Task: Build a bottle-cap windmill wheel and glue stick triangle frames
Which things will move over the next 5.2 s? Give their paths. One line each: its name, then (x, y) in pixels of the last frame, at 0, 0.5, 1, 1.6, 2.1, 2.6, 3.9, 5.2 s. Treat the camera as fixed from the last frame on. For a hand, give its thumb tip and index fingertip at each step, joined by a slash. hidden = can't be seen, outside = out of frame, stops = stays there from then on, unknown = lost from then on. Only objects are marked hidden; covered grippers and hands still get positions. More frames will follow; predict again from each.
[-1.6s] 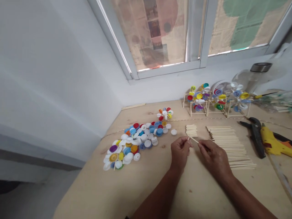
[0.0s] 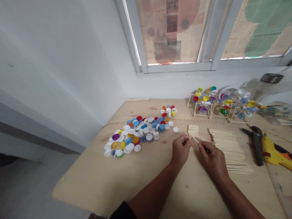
thin wooden stick: (190, 139) (190, 139) (189, 139) (189, 141) (189, 142) (189, 142) (189, 144) (189, 145)
thin wooden stick: (196, 141) (196, 141) (196, 141) (198, 144) (198, 146) stops
left hand: (191, 141)/(194, 140) (192, 141)/(194, 141) (191, 141)/(194, 142) (190, 144)/(193, 142) (188, 145)/(191, 140) (189, 145)/(192, 141) (187, 147)/(188, 146) (185, 150)/(184, 150)
right hand: (201, 147)/(198, 146) (201, 146)/(198, 146) (199, 147)/(197, 147) (199, 148)/(196, 147) (200, 148)/(197, 148) (196, 149)/(196, 152) (198, 151)/(198, 153) (200, 150)/(202, 153)

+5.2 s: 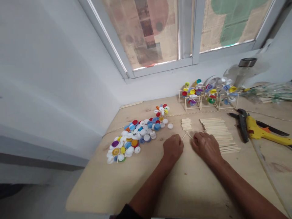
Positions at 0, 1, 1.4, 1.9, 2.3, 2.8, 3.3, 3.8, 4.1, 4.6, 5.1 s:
thin wooden stick: hidden hidden hidden hidden hidden (232, 141) (232, 140) (231, 141) (231, 139) (225, 138) (229, 145)
left hand: (180, 142)/(180, 143) (175, 143)/(178, 145) (176, 144)/(178, 146) (176, 144)/(178, 146) (177, 144)/(177, 147) (176, 144)/(177, 147) (177, 143)/(177, 146) (201, 151)/(204, 153) (210, 153)/(212, 156) stops
right hand: (194, 140)/(196, 142) (213, 124)/(210, 126) (236, 150)/(235, 150) (228, 151)/(229, 154) (226, 149)/(232, 154) (237, 145)/(237, 145) (236, 145)/(235, 146) (234, 145)/(233, 147) (234, 145)/(233, 146) (231, 143)/(229, 144) (236, 149)/(235, 151)

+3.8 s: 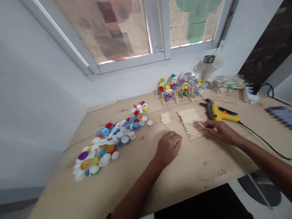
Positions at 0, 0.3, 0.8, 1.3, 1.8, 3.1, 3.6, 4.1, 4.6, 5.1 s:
thin wooden stick: hidden (199, 139) (199, 139) (200, 139) (199, 140) (176, 140) (174, 144) (158, 145) (166, 141) (169, 138)
left hand: (180, 141)/(183, 141) (187, 140)/(189, 142) (188, 140)/(189, 142) (189, 141)/(190, 142) (188, 141)/(190, 142) (163, 146)/(165, 148) (161, 148)/(164, 151) (144, 152)/(146, 155) (152, 147)/(153, 149) (158, 141)/(159, 142)
right hand: (204, 129)/(204, 131) (205, 129)/(204, 130) (203, 128)/(201, 130) (206, 132)/(206, 134) (205, 133)/(207, 136) (201, 131)/(200, 132) (184, 141)/(185, 142) (187, 138)/(187, 140) (192, 135)/(189, 134) (179, 136)/(176, 138)

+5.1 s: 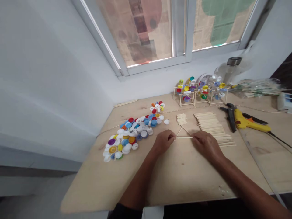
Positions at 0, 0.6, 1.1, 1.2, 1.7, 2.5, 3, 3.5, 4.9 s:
right hand: (195, 138)/(192, 139) (192, 138)/(190, 139) (192, 139)/(188, 138) (192, 139)/(188, 138) (192, 140)/(190, 140) (192, 139)/(189, 139) (201, 137)/(197, 136) (198, 139)/(194, 138) (198, 140)/(196, 139)

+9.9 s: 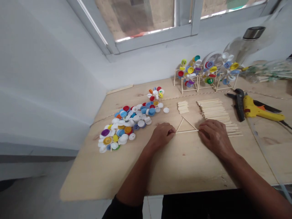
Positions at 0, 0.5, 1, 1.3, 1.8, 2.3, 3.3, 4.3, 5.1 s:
yellow hot glue gun: (256, 109) (256, 109) (256, 109) (256, 109) (254, 109) (250, 109) (250, 108) (233, 137) (224, 139)
left hand: (172, 135)/(174, 136) (172, 135)/(174, 136) (172, 132)/(174, 132) (182, 132)/(183, 132) (188, 133)/(188, 133) (188, 132)/(188, 133) (188, 132)/(187, 134) stops
right hand: (202, 131)/(199, 130) (203, 130)/(200, 129) (233, 133)/(229, 129) (281, 125)/(275, 121) (263, 114)/(260, 108) (257, 114)/(254, 107) (255, 113)/(254, 108) (232, 146)/(225, 147) (221, 147)/(220, 145)

